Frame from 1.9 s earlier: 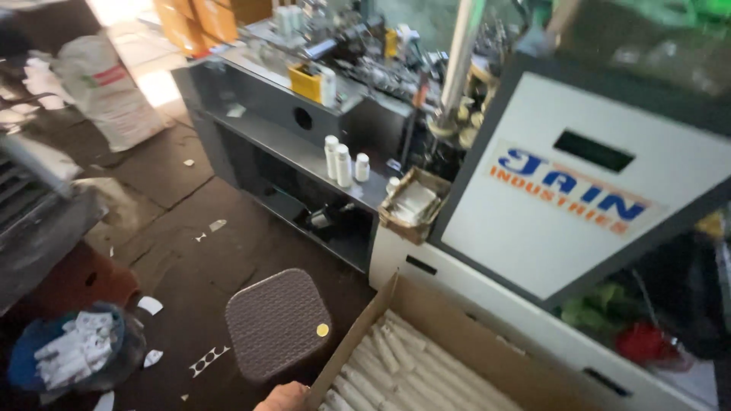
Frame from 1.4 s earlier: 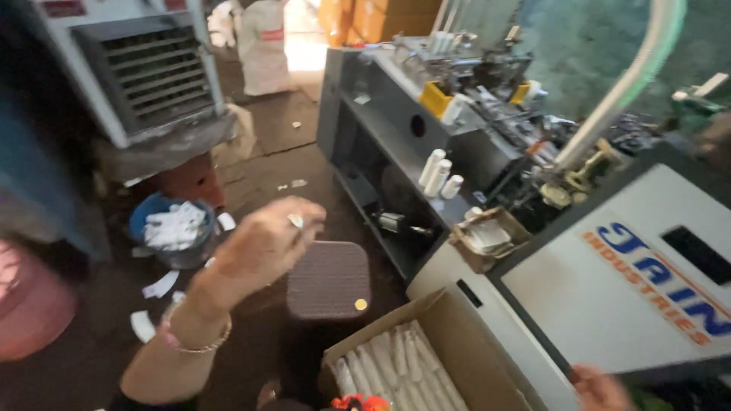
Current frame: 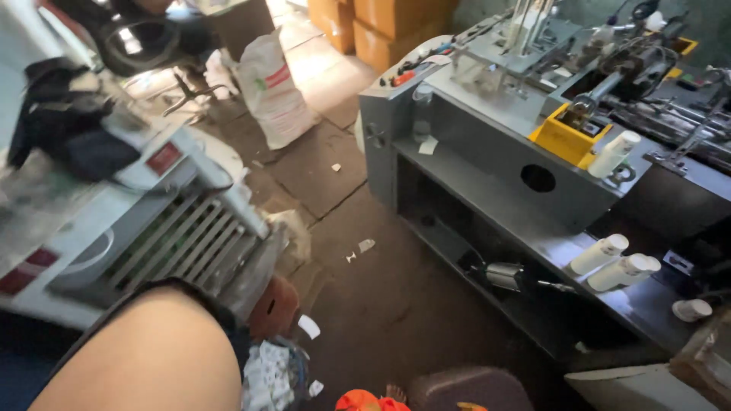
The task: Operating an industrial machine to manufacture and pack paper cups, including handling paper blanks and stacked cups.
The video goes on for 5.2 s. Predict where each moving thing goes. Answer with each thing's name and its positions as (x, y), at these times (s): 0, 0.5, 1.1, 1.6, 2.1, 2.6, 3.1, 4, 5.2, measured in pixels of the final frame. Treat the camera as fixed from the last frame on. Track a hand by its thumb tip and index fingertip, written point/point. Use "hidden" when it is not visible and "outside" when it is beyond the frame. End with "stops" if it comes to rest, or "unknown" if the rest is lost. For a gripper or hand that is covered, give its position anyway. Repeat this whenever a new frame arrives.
long stack of white paper cups: hidden hidden outside outside outside (691, 228) (666, 174) (657, 174) (657, 174)
short stack of white paper cups: (633, 277) (633, 277) (633, 277) (633, 277) (633, 277) (633, 277) (633, 277) (646, 266) (658, 243)

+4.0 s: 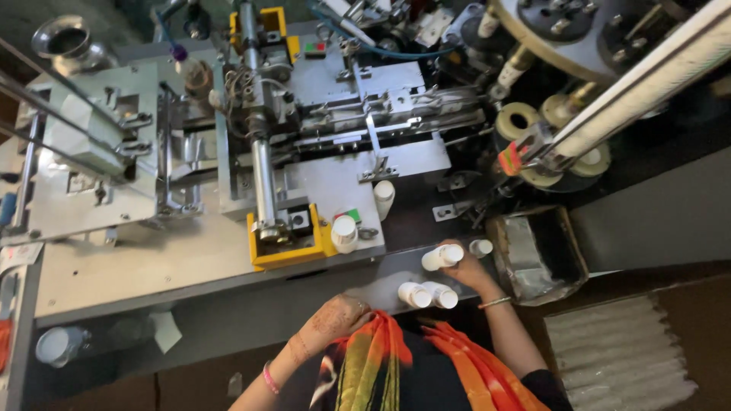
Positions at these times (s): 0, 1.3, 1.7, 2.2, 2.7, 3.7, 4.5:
long stack of white paper cups: (640, 91) (724, 90) (499, 205) (427, 170) (400, 193) (401, 200) (407, 193)
left hand: (370, 315)/(363, 315) (374, 310)/(368, 313) (382, 316)/(372, 317) (378, 325)/(372, 325) (365, 327)/(357, 331) (373, 335)/(363, 339) (461, 339)/(477, 329)
right hand: (441, 271)/(441, 246) (710, 176)/(727, 155) (553, 245)/(563, 207) (400, 188)/(396, 178) (406, 177)/(410, 159) (394, 200)/(398, 180) (476, 271)/(484, 253)

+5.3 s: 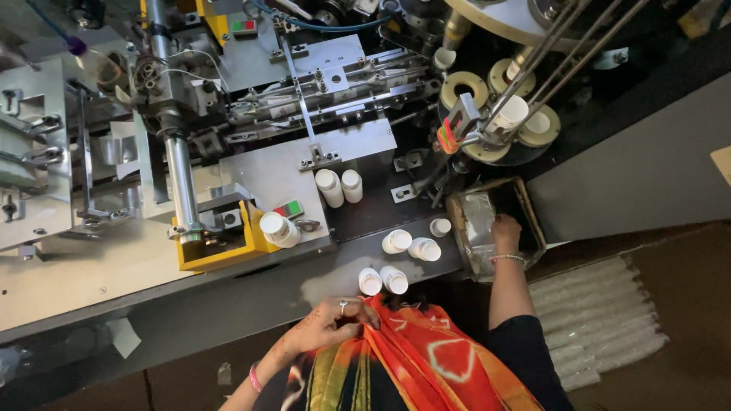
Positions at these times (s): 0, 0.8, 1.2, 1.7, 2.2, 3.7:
bundle of clear plastic sleeves: (479, 226) (479, 221) (502, 212) (485, 224) (484, 225) (501, 229)
right hand: (500, 216)/(499, 214) (482, 222)/(497, 213) (517, 222)/(526, 214) (497, 227)/(507, 228) (466, 219)/(465, 212) (474, 215)/(472, 208)

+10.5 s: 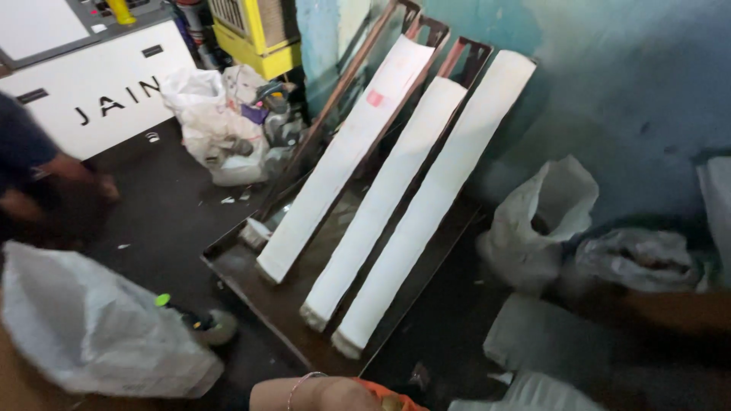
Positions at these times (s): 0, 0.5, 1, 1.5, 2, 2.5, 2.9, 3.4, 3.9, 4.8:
stack of printed paper cup blanks: (449, 89) (449, 89) (449, 89) (449, 89) (449, 89) (449, 89) (441, 84) (434, 90) (437, 135) (408, 255)
left hand: outside (492, 291)/(496, 295) (489, 188)/(487, 196) (472, 175)/(468, 181) (488, 162)/(483, 169) (482, 170)/(477, 177) (476, 175)/(475, 186) (465, 184)/(461, 192) (408, 162)/(413, 165) (421, 252)/(414, 257)

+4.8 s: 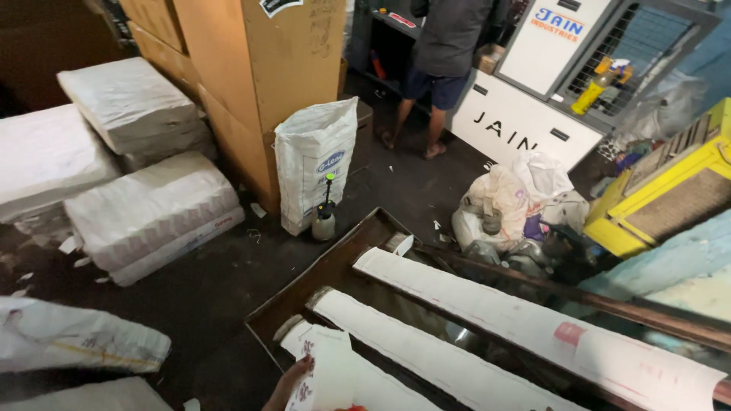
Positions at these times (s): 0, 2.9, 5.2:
stack of printed paper cup blanks: (320, 368) (18, 271) outside
left hand: (320, 386)/(325, 386) (14, 280)/(38, 272) outside

